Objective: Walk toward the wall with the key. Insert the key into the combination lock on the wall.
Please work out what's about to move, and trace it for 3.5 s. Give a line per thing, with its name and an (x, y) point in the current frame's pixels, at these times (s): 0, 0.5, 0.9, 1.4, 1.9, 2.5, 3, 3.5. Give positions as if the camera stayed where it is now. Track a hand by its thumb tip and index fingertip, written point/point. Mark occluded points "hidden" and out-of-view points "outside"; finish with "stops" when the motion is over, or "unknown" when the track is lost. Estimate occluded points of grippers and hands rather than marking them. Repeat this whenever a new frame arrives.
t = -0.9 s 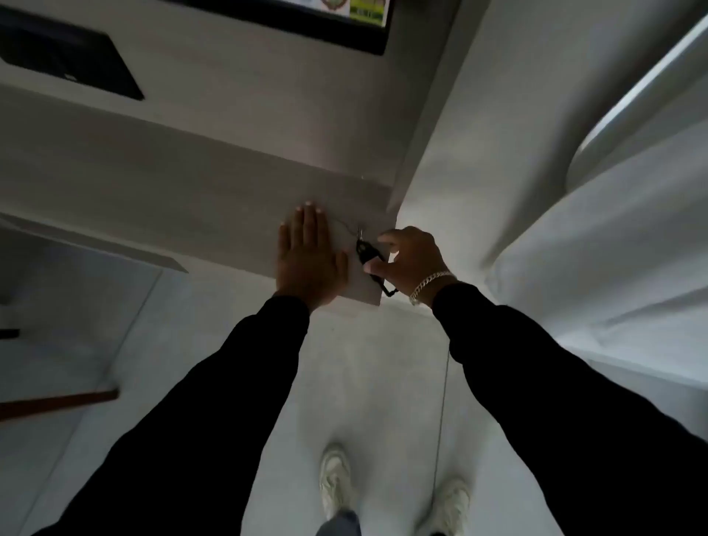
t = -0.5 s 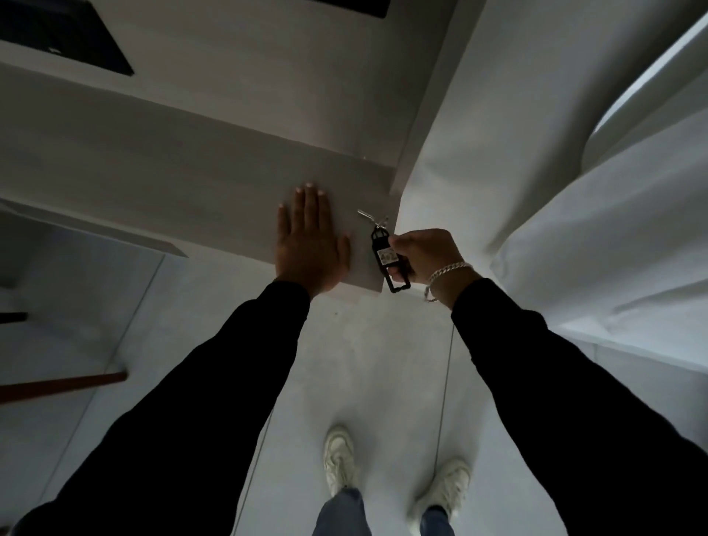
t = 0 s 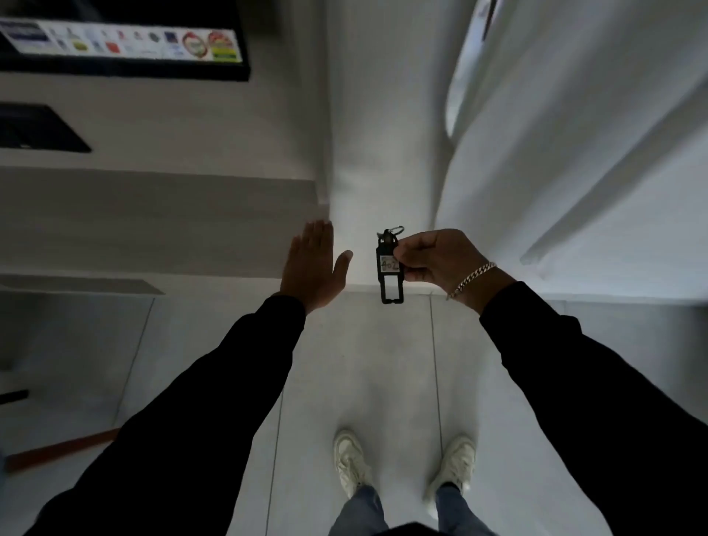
black keychain with key and QR label: (389, 265) (669, 262) outside outside outside outside outside outside
left hand: (345, 251)/(325, 222) (635, 207)/(601, 146) outside outside outside outside outside outside
right hand: (396, 256)/(395, 253) (706, 257)/(686, 243) outside outside outside outside outside outside

